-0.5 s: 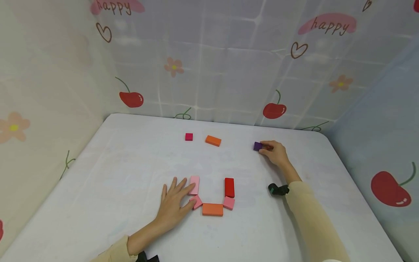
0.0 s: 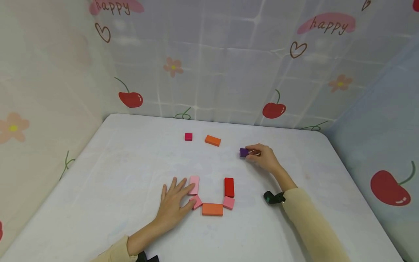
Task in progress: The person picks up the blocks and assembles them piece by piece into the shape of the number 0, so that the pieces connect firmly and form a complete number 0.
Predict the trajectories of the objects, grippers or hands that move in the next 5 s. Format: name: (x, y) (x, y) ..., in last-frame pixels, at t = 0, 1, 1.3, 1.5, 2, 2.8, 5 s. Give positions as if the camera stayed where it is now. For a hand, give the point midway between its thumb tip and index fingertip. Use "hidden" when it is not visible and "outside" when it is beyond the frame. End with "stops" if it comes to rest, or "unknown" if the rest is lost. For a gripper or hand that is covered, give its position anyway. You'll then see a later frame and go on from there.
small purple square block: (244, 153) (227, 169) stops
right hand: (248, 152) (231, 168) stops

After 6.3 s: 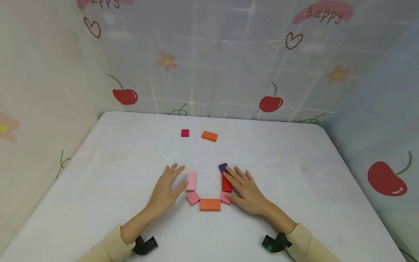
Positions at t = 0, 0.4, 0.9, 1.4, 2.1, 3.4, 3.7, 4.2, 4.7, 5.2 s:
small magenta square block: (185, 133) (185, 133) (185, 133) (185, 133) (185, 134) (194, 157) (195, 162) (196, 167) stops
left hand: (187, 174) (177, 133) (182, 128) (184, 132) (184, 133) (194, 156) (194, 161) (196, 166) stops

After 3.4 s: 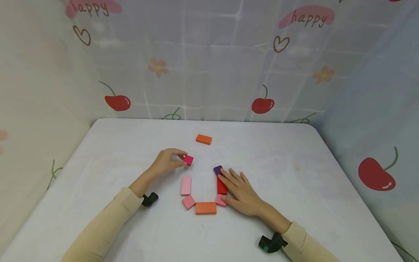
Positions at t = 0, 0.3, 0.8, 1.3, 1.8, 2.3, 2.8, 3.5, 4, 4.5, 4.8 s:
small magenta square block: (188, 160) (189, 165) (190, 170) stops
left hand: (188, 159) (189, 165) (190, 169) (190, 169) (189, 169) (187, 167) (188, 163) (191, 183) (190, 185) unknown

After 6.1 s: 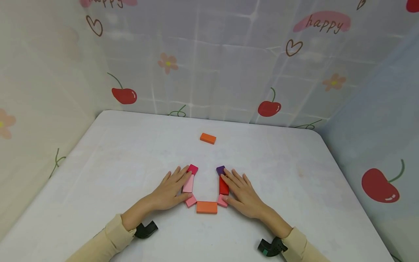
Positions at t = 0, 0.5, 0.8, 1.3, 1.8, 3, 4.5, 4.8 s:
orange rectangular block: (208, 138) (208, 138) (208, 138) (208, 138) (208, 138) (208, 141) (210, 160) (208, 162)
right hand: (224, 186) (234, 160) (231, 139) (223, 134) (217, 139) (215, 141) (217, 160) (216, 162)

